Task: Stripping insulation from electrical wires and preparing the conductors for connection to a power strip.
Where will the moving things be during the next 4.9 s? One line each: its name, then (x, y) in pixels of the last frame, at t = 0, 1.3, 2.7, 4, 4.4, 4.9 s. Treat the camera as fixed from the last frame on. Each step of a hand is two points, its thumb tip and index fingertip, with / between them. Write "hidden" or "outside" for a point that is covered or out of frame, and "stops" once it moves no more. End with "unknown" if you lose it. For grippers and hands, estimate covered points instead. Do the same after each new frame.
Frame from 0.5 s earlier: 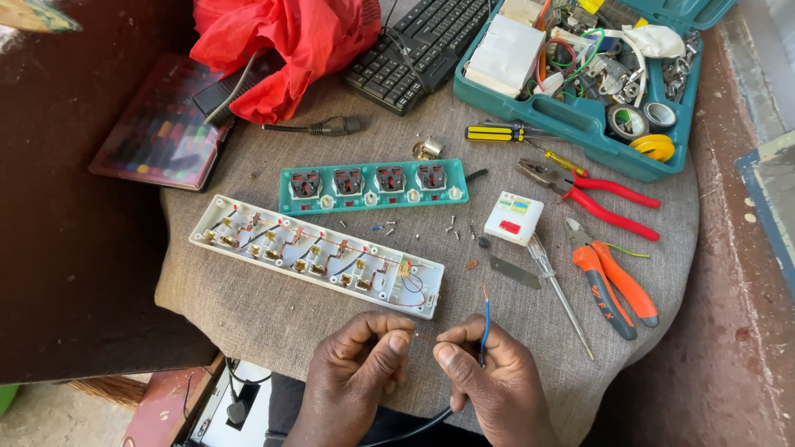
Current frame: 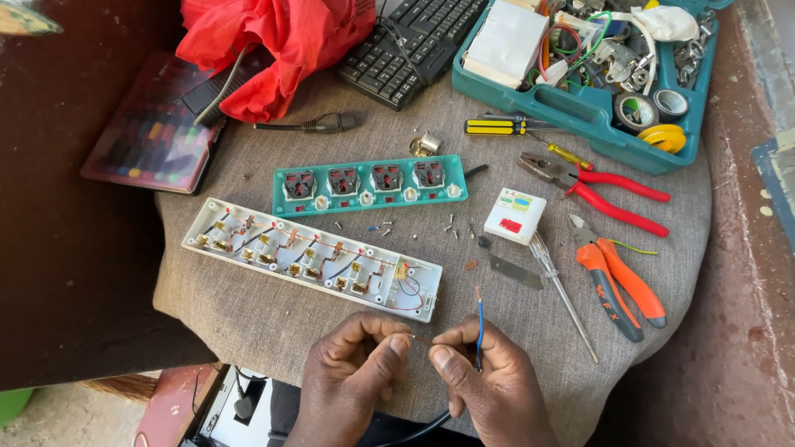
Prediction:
black cable with stripped blue and brown wires: (477, 365) (470, 370) (468, 371) (451, 403) (447, 402) (441, 403)
left hand: (403, 341)/(404, 341) (405, 358)/(391, 354) (399, 341)/(393, 351) (408, 344)/(416, 346) (414, 349)/(418, 355) (409, 344)/(408, 352)
right hand: (437, 353)/(435, 354) (434, 365)/(438, 372) (423, 361)/(430, 371) (430, 356)/(416, 349) (433, 351)/(429, 353) (425, 354)/(419, 355)

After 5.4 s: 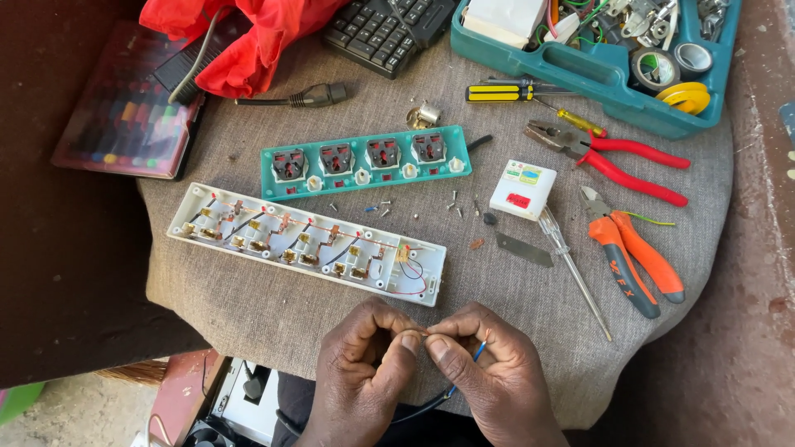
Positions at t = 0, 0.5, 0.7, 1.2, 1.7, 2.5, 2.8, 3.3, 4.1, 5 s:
black cable with stripped blue and brown wires: (447, 392) (446, 393) (444, 393) (439, 394) (434, 387) (422, 393) (420, 392) (419, 386) (416, 395) (410, 399)
left hand: (412, 337)/(413, 342) (413, 336)/(412, 346) (413, 337)/(410, 347) (411, 335)/(410, 348) (424, 338)/(418, 354) (435, 352)/(442, 321) (426, 344)/(426, 329) (422, 342)/(419, 336) (420, 344)/(420, 345) (417, 341)/(419, 336)
right hand: (434, 343)/(428, 342) (434, 342)/(428, 342) (434, 341)/(429, 340) (437, 340)/(430, 331) (444, 341)/(436, 332) (450, 329)/(438, 329) (448, 330)/(436, 330) (438, 348)/(431, 337) (424, 357)/(423, 349) (425, 353)/(424, 348)

